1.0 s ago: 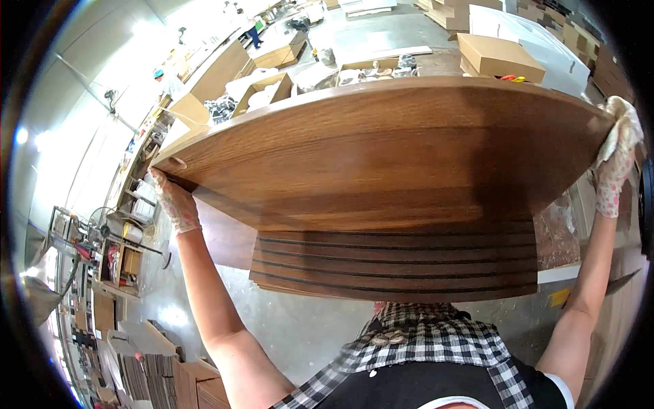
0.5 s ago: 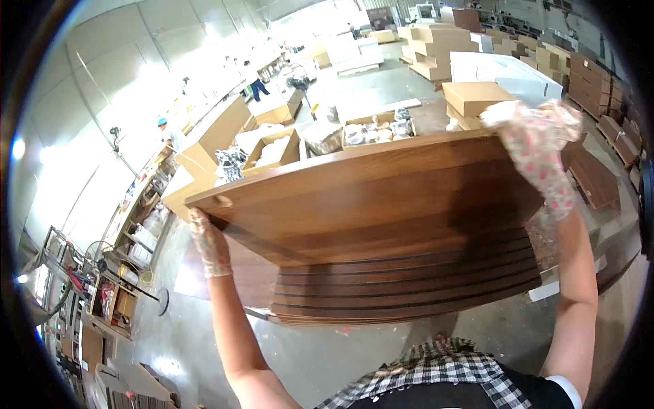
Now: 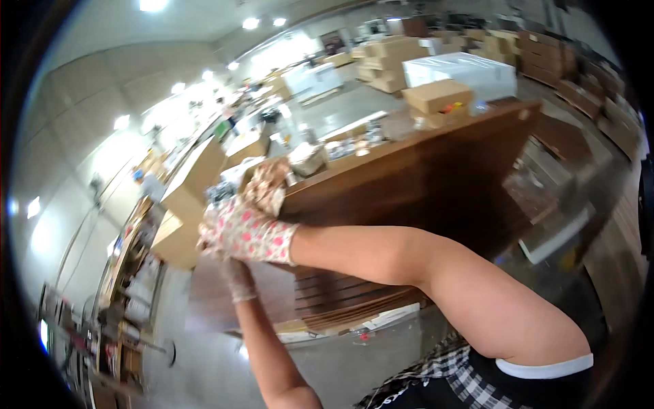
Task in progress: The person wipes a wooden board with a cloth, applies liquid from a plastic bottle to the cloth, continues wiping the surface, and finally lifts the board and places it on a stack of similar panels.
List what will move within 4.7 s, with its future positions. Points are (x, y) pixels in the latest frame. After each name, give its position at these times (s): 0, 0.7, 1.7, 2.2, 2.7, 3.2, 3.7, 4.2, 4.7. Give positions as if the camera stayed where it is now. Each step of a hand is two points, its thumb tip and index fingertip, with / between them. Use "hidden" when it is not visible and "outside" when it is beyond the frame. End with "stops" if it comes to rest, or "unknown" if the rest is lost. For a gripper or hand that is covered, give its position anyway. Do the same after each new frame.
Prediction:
grooved brown wooden board: (393, 210) (428, 233) (444, 272) (451, 264) (547, 301) hidden hidden hidden hidden
stained white cloth: (264, 189) (562, 170) (562, 280) (559, 263) (574, 395) hidden outside outside outside
left hand: (224, 236)/(224, 224) (212, 284)/(221, 274) (285, 364)/(288, 365) (295, 310)/(298, 315) (441, 204)/(434, 205) (591, 254)/(586, 251) unknown
right hand: (226, 236)/(220, 226) (567, 133)/(558, 140) (556, 261)/(550, 257) (552, 256)/(551, 256) (578, 385)/(573, 388) unknown

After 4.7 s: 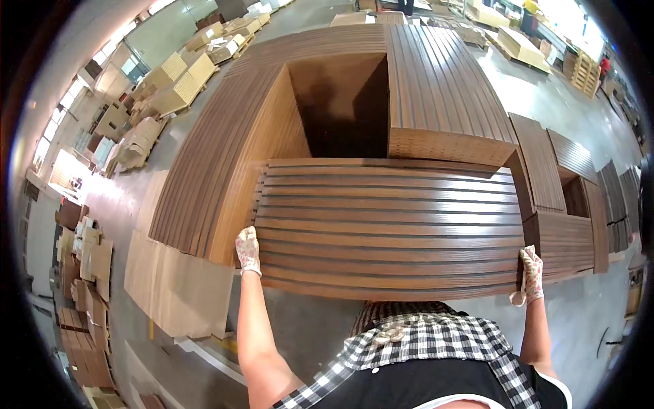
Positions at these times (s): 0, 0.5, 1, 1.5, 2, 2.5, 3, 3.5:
grooved brown wooden board: (391, 231) (381, 229) (376, 234) (374, 239) (377, 239) (388, 241) (378, 228) (376, 227)
stained white cloth: (521, 284) (526, 275) (523, 282) (524, 288) (527, 283) (522, 282) (509, 309) (475, 307)
left hand: (251, 227)/(255, 229) (272, 265)/(249, 274) (257, 269)/(241, 276) (261, 272)/(244, 279) (265, 272)/(247, 279) (258, 271)/(240, 278) (237, 262)/(233, 270) (225, 255)/(226, 265)
right hand: (521, 252)/(525, 258) (520, 245)/(520, 246) (516, 253)/(517, 259) (517, 258)/(520, 266) (522, 253)/(521, 257) (515, 254)/(515, 245) (511, 290)/(511, 288) (466, 304)/(473, 291)

